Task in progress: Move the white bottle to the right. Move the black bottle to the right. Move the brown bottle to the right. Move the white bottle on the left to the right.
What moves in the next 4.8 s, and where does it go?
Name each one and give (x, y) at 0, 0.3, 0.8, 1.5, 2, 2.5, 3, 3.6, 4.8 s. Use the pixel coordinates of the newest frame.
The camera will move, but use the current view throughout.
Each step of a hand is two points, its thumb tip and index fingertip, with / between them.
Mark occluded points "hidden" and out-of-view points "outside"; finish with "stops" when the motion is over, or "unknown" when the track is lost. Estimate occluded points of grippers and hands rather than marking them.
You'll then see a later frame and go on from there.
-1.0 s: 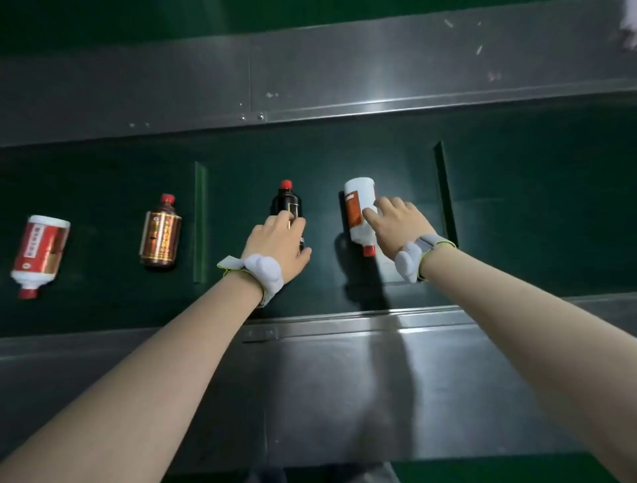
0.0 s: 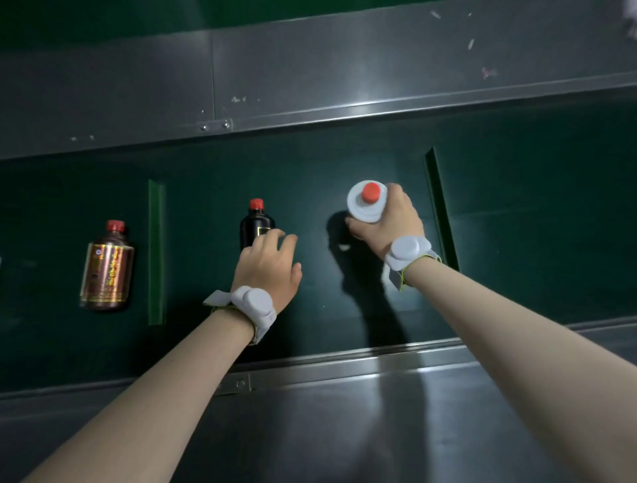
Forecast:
white bottle with red cap: (366, 206) (373, 216) (378, 218) (378, 218) (378, 218) (378, 218) (378, 218) (378, 218) hidden
black bottle with red cap: (258, 231) (258, 231) (258, 238) (216, 239) (225, 254) stops
brown bottle with gold label: (108, 271) (108, 271) (108, 271) (108, 271) (108, 271) (108, 271) (92, 266) (21, 270) outside
left hand: (292, 270)/(286, 247) (290, 262)/(278, 236) (284, 258)/(248, 221) (243, 255)/(199, 236) (195, 266)/(167, 244) (76, 271)/(64, 268) (110, 273)/(88, 262) (42, 286)/(24, 253) outside
right hand: (349, 221)/(377, 199) (354, 230)/(389, 206) (320, 242)/(326, 202) (280, 279)/(284, 263) (225, 290)/(234, 264) (72, 312)/(79, 285) (90, 297)/(105, 280) (3, 268)/(28, 254) outside

